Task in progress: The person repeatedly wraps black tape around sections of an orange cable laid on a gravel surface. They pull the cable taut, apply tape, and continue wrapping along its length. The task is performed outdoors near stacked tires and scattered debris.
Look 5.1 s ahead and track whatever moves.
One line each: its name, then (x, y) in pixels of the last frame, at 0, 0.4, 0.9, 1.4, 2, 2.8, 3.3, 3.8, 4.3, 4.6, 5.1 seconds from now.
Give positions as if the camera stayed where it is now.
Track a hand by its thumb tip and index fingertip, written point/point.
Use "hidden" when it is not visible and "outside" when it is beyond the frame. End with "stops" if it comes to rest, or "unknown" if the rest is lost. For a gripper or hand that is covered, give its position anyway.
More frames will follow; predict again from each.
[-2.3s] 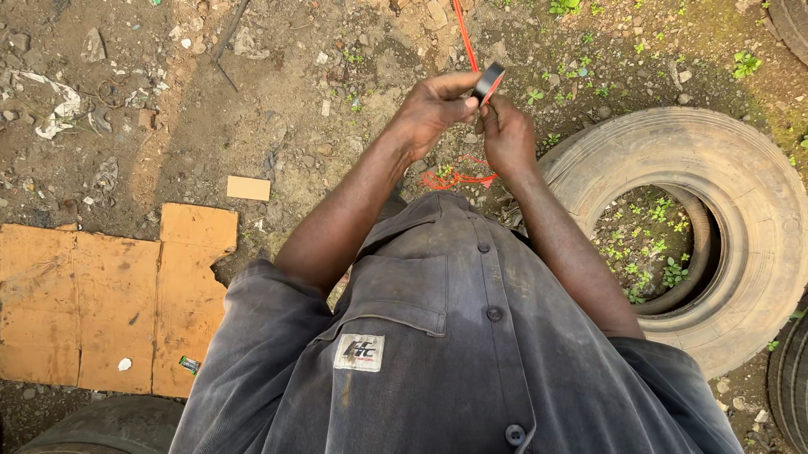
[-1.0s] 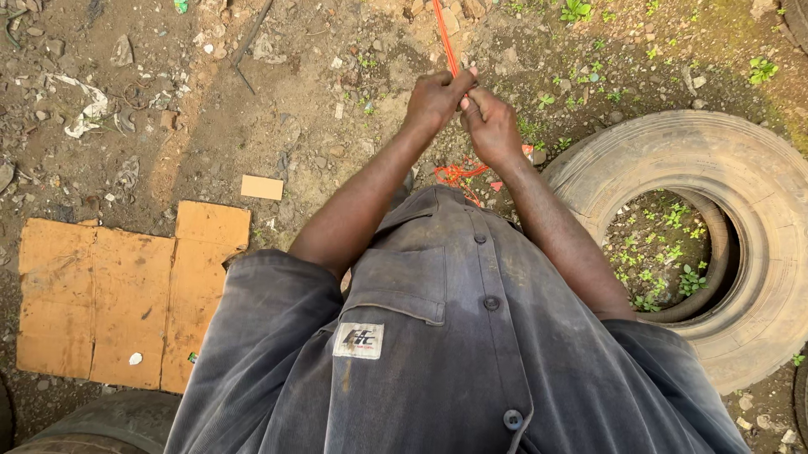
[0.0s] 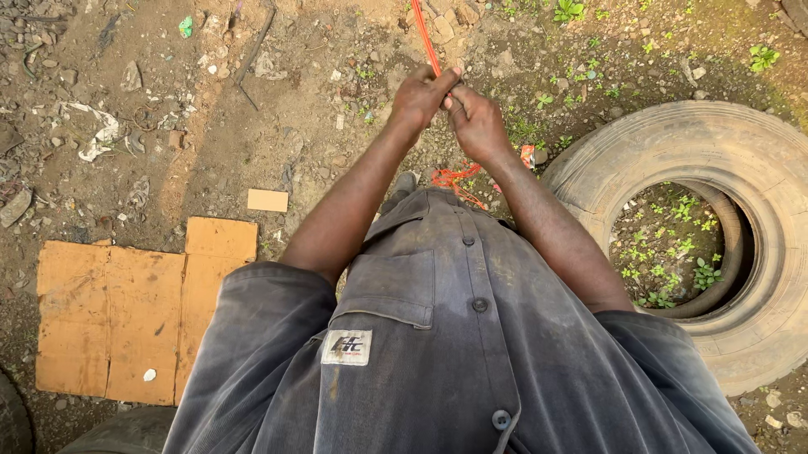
black tape roll: hidden (464, 72) hidden hidden (422, 181) (410, 291) (421, 254) (432, 214) (421, 263) hidden hidden
orange cable bundle: (433, 61) (432, 60) (428, 66) (454, 87) (461, 199) (421, 223) (443, 258) (459, 238) (419, 194) (398, 88) (426, 130)
left hand: (456, 70)/(435, 83) (449, 69)/(439, 73) (451, 74)/(438, 100) (430, 134)/(438, 133) (417, 144)/(445, 145) (436, 268)/(436, 285) (461, 299)/(460, 310) (433, 182)/(453, 189) (438, 233)/(443, 249) (432, 244)/(435, 252) (421, 314)/(396, 276)
right hand: (449, 100)/(450, 108) (447, 100)/(450, 106) (445, 99)/(445, 108) (463, 95)/(450, 108) (478, 271)/(477, 270) (445, 166)/(445, 153) (413, 170)/(409, 177) (470, 288)/(471, 283) (417, 112)/(417, 104) (411, 100)/(413, 113) (445, 183)/(445, 187)

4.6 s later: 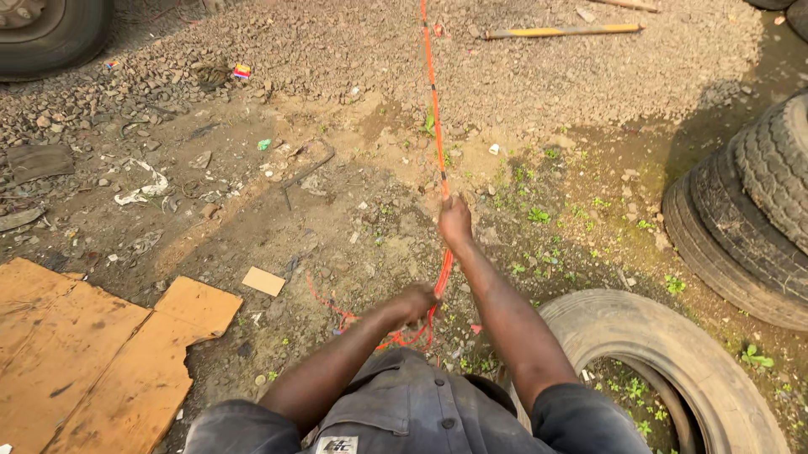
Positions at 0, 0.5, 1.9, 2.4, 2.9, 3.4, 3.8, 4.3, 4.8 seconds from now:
black tape roll: hidden hidden (439, 394) (465, 261) (465, 250) hidden hidden hidden hidden
orange cable bundle: (443, 179) (454, 210) (463, 238) (460, 248) (456, 222) (443, 233) stops
left hand: (439, 295)/(438, 307) (426, 338)/(405, 311) (435, 403)/(461, 366) (453, 268)/(454, 271) (455, 256)/(460, 250) (444, 261)/(439, 266) (450, 253)/(438, 266) (448, 254)/(436, 267) (451, 254)/(445, 259)
right hand: (447, 193)/(443, 205) (460, 248)/(456, 258) (464, 265)/(458, 267) (464, 265)/(478, 255) (464, 269)/(465, 265) (450, 263)/(447, 266) (446, 263)/(441, 265) (447, 265)/(444, 273) (449, 265)/(446, 271)

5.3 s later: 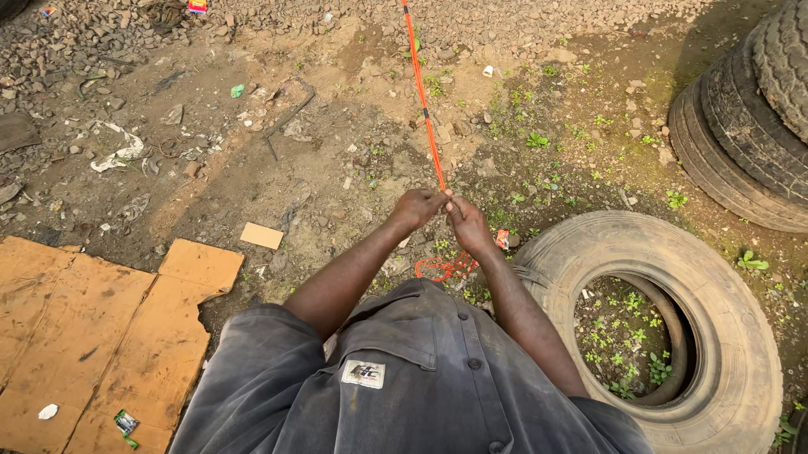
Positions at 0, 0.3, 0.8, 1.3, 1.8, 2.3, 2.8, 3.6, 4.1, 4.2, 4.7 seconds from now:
black tape roll: hidden (460, 196) (465, 193) (470, 190) (474, 187) hidden hidden (444, 196) (439, 236) (444, 255) (482, 271)
orange cable bundle: (438, 170) (436, 165) (471, 263) (479, 263) (446, 160) (447, 168) (435, 165) (435, 150) (465, 186) (471, 204) (503, 282)
left hand: (449, 198)/(438, 206) (457, 192)/(444, 191) (462, 188)/(458, 200) unknown
right hand: (447, 206)/(443, 211) (449, 209)/(447, 220) (467, 199)/(466, 210) (474, 203)/(476, 218) (455, 201)/(455, 210) (459, 205)/(454, 204) (452, 202)/(449, 212) (446, 173)/(435, 179) (474, 204)/(461, 208) (480, 227)/(469, 231) (519, 361)/(516, 362)

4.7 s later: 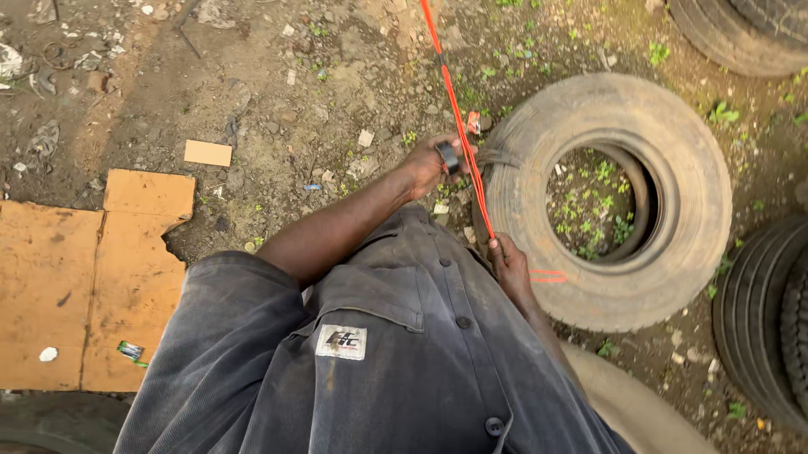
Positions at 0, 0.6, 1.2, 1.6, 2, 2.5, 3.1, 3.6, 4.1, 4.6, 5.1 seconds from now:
black tape roll: (448, 158) (403, 220) (429, 282) (369, 244) hidden hidden hidden hidden hidden (421, 203) (433, 205)
orange cable bundle: (472, 166) (427, 276) (426, 236) (424, 172) (422, 177) (428, 175) (429, 168) (430, 166) (429, 183) (424, 181) (418, 177)
left hand: (455, 154)/(466, 138) (418, 212)/(425, 216) (425, 279)/(422, 280) (369, 247)/(375, 233) outside outside outside outside outside (412, 211)/(417, 216) (414, 211)/(418, 205)
right hand: (492, 244)/(489, 245) (455, 392)/(453, 398) (384, 149)/(406, 138) (429, 185)/(415, 189) (429, 201)/(417, 201) (434, 196)/(423, 197) (436, 196)/(425, 195) (437, 198)/(426, 197) (438, 205)/(436, 205) (432, 208)/(439, 189) (429, 211)/(425, 210)

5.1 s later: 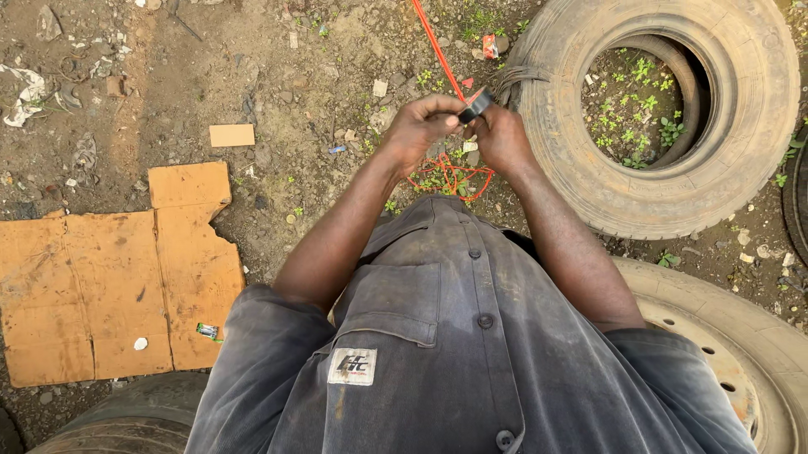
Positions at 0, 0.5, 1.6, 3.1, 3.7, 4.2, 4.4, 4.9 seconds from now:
black tape roll: (475, 107) hidden hidden hidden hidden hidden (408, 176) (446, 186)
orange cable bundle: (453, 82) (444, 84) (434, 76) (428, 74) (422, 57) (445, 86) (496, 83) (527, 178)
left hand: (456, 118)/(458, 113) (452, 112)/(444, 132) (450, 104)/(441, 122) (448, 96)/(439, 121) (452, 80)/(445, 82) (490, 188)/(482, 184) (452, 183)/(442, 182) (461, 191)/(445, 171)
right hand: (470, 117)/(466, 118) (462, 119)/(464, 124) (453, 119)/(454, 120) (448, 113)/(448, 122) (447, 113)/(447, 121) (461, 106)/(460, 110) (503, 101)/(493, 109) (549, 202)/(535, 205)

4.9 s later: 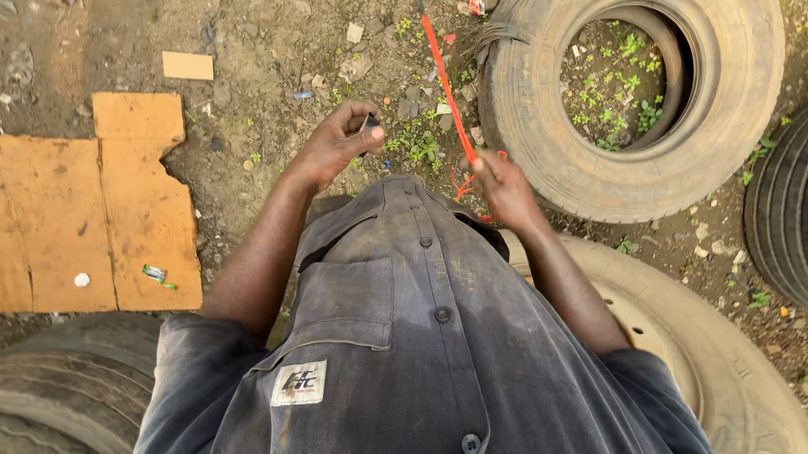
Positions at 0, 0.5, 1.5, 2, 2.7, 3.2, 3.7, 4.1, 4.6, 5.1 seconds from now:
black tape roll: (370, 126) hidden hidden hidden (240, 289) (330, 238) (312, 249) (341, 233) (326, 244) (308, 255)
orange cable bundle: (460, 129) (379, 171) (332, 200) (332, 208) (322, 216) (334, 217) (330, 220) (319, 216) (325, 212) (317, 215)
left hand: (380, 132)/(374, 112) (209, 395)/(208, 302) outside outside (232, 343)/(243, 276) (327, 267)/(333, 245) (303, 268)/(303, 258) (322, 244)/(330, 216) (298, 254)/(307, 246) (297, 271)/(304, 252)
right hand: (479, 157)/(467, 160) (400, 221)/(391, 225) (347, 243)/(341, 240) (345, 246)/(346, 243) (332, 251)/(337, 244) (350, 233)/(355, 229) (340, 250)/(352, 245) (333, 249)/(340, 243) stops

